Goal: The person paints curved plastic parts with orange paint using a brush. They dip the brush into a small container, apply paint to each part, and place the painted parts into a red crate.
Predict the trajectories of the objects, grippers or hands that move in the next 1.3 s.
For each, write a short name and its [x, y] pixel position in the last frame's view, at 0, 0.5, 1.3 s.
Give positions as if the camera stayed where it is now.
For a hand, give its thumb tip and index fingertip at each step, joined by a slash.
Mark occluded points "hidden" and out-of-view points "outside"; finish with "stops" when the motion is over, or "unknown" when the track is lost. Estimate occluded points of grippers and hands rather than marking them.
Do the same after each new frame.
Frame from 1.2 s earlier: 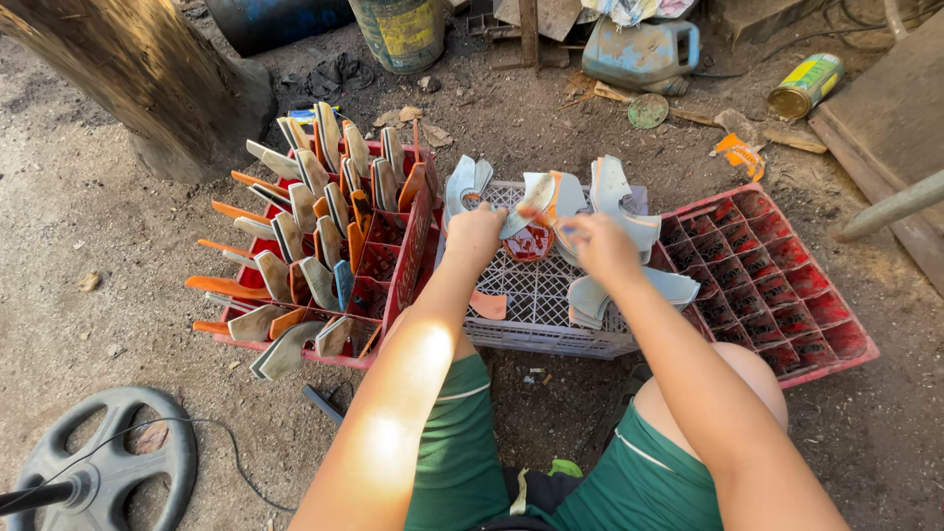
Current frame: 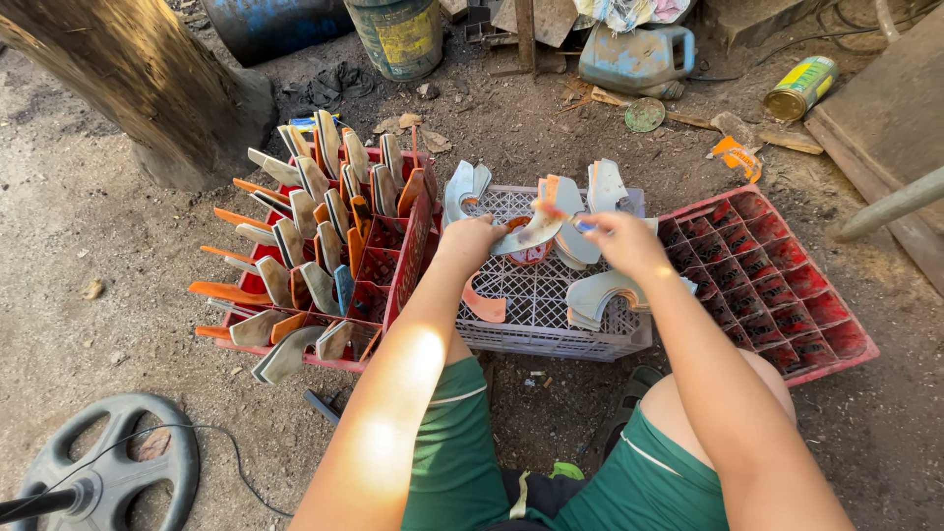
curved pale gray plastic part: [529, 233] [518, 221] [492, 194]
small paintbrush with blue handle: [571, 220] [587, 206] [561, 197]
left hand: [484, 240]/[504, 232] [474, 241]/[495, 226] [481, 242]/[475, 223]

